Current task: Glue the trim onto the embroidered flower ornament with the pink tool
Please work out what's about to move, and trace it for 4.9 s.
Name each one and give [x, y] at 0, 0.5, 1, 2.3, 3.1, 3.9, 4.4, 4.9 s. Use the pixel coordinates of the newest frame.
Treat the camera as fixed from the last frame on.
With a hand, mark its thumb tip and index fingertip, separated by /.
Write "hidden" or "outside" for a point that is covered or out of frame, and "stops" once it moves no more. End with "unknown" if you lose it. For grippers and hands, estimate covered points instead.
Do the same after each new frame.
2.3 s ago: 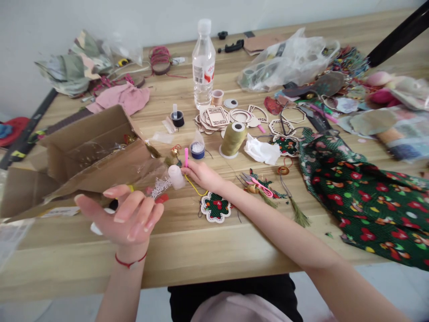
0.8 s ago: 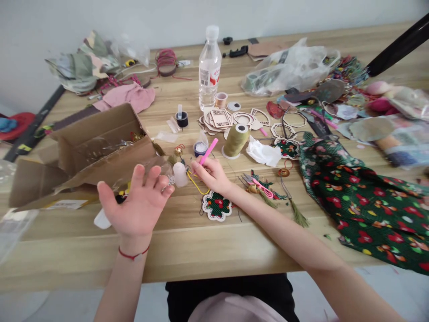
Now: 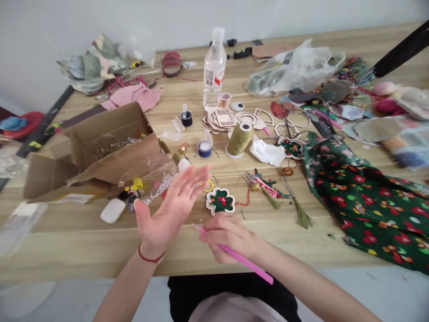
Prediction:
pink pen-shaped craft tool: [235, 255] [303, 217] [277, 199] [240, 185] [236, 187] [243, 184] [237, 186] [241, 186]
translucent white glue bottle: [184, 166] [184, 166] [184, 166] [184, 166] [186, 171] [191, 180] [192, 179] [188, 181]
left hand: [124, 203]/[194, 169] [118, 189]/[170, 163] [152, 184]/[173, 173] [178, 180]/[179, 165] [185, 180]/[181, 161] [183, 181]/[195, 170] [182, 182]/[197, 171] [180, 183]/[195, 175]
right hand: [210, 235]/[199, 240] [284, 199]/[266, 195] [251, 187]/[245, 181] [230, 191]/[225, 195] [226, 194]/[223, 197] [232, 191]/[227, 195] stops

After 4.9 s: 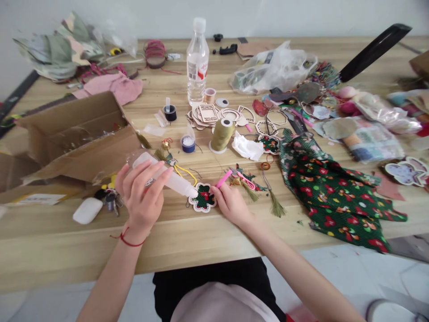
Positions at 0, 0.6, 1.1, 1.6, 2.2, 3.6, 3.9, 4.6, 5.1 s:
pink pen-shaped craft tool: [223, 181] [223, 180] [221, 182] [216, 186] [216, 222] [216, 237] [213, 243] [206, 245] [207, 244]
translucent white glue bottle: [166, 176] [167, 176] [167, 176] [147, 175] [133, 179] [141, 182] stops
left hand: [160, 179]/[174, 171] [161, 178]/[175, 169] [161, 177]/[173, 169] [147, 177]/[157, 173] [132, 188]/[145, 190] [144, 179]/[142, 188] [148, 177]/[141, 187] [137, 178]/[143, 187] [140, 179]/[148, 185]
right hand: [212, 187]/[208, 191] [214, 186]/[209, 190] [212, 187]/[208, 191] [210, 190]/[206, 193] [201, 206]/[191, 205] [203, 222]/[191, 224] [200, 227]/[187, 229] [200, 238]/[179, 239] [200, 237]/[183, 237]

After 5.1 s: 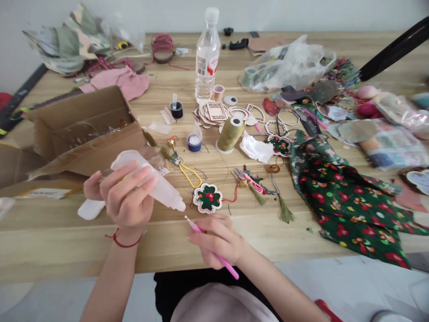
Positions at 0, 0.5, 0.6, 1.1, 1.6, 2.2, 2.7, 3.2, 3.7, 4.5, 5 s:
pink pen-shaped craft tool: [212, 249] [216, 249] [215, 249] [214, 247] [216, 246] [218, 241] [225, 229] [233, 182] [229, 195] [223, 192] [224, 192]
translucent white glue bottle: [149, 181] [151, 182] [151, 182] [152, 183] [155, 183] [171, 174] stops
left hand: [145, 178]/[153, 185] [147, 180]/[158, 185] [147, 180]/[157, 186] [150, 179]/[158, 186] [148, 180]/[158, 186] [171, 177]/[170, 166] [182, 177]/[177, 172] stops
right hand: [205, 240]/[188, 240] [208, 237]/[191, 239] [208, 237]/[191, 239] [206, 236]/[189, 236] [208, 231]/[192, 234] [209, 227]/[193, 228] [210, 210]/[203, 208] [218, 178]/[211, 174] [213, 190]/[210, 191] stops

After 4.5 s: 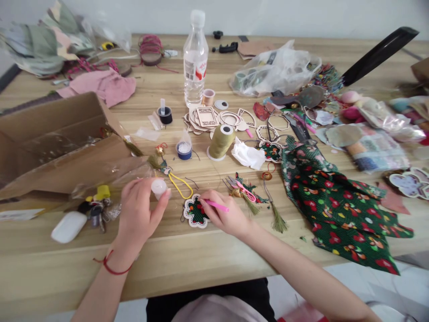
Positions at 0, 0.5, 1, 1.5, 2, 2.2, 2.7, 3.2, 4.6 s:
right hand: [202, 202]/[199, 204] [202, 201]/[198, 202] [206, 201]/[200, 200] [205, 198]/[195, 192] [207, 192]/[198, 189] [208, 192]/[199, 190] [210, 193]/[201, 195] [205, 201]/[195, 202] [207, 198]/[198, 198]

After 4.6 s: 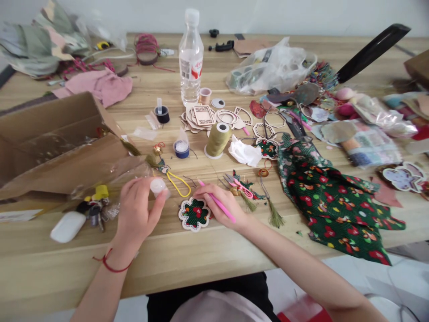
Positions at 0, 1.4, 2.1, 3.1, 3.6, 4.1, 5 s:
right hand: [205, 196]/[196, 196] [203, 192]/[196, 195] [200, 196]/[196, 197] [200, 199]/[196, 197] [200, 197]/[196, 197] [201, 195]/[196, 197] [208, 190]/[203, 189]

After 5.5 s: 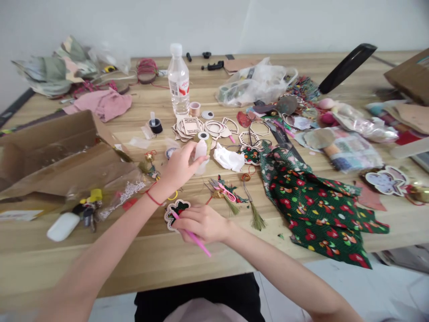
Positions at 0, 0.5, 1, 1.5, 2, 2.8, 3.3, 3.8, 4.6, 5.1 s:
pink pen-shaped craft tool: [191, 234] [191, 246] [191, 227] [204, 240] [198, 249] [211, 209] [212, 210] [213, 210] [211, 210] [207, 211]
translucent white glue bottle: [200, 156] [217, 159] stops
left hand: [208, 157]/[201, 153] [222, 164]/[219, 155] [184, 135]/[189, 132] [218, 163]/[227, 160] [198, 170]/[212, 172] [174, 145]/[176, 147] [175, 146]/[176, 153] [173, 146]/[176, 152] [172, 144]/[178, 150] [162, 187]/[164, 185]
right hand: [180, 229]/[172, 228] [177, 236]/[172, 229] [162, 243]/[166, 220] [169, 251]/[167, 240] [168, 253]/[168, 245] [190, 194]/[193, 206] [191, 195]/[193, 207] [190, 195]/[193, 206] [188, 195]/[192, 206] [186, 199]/[189, 210]

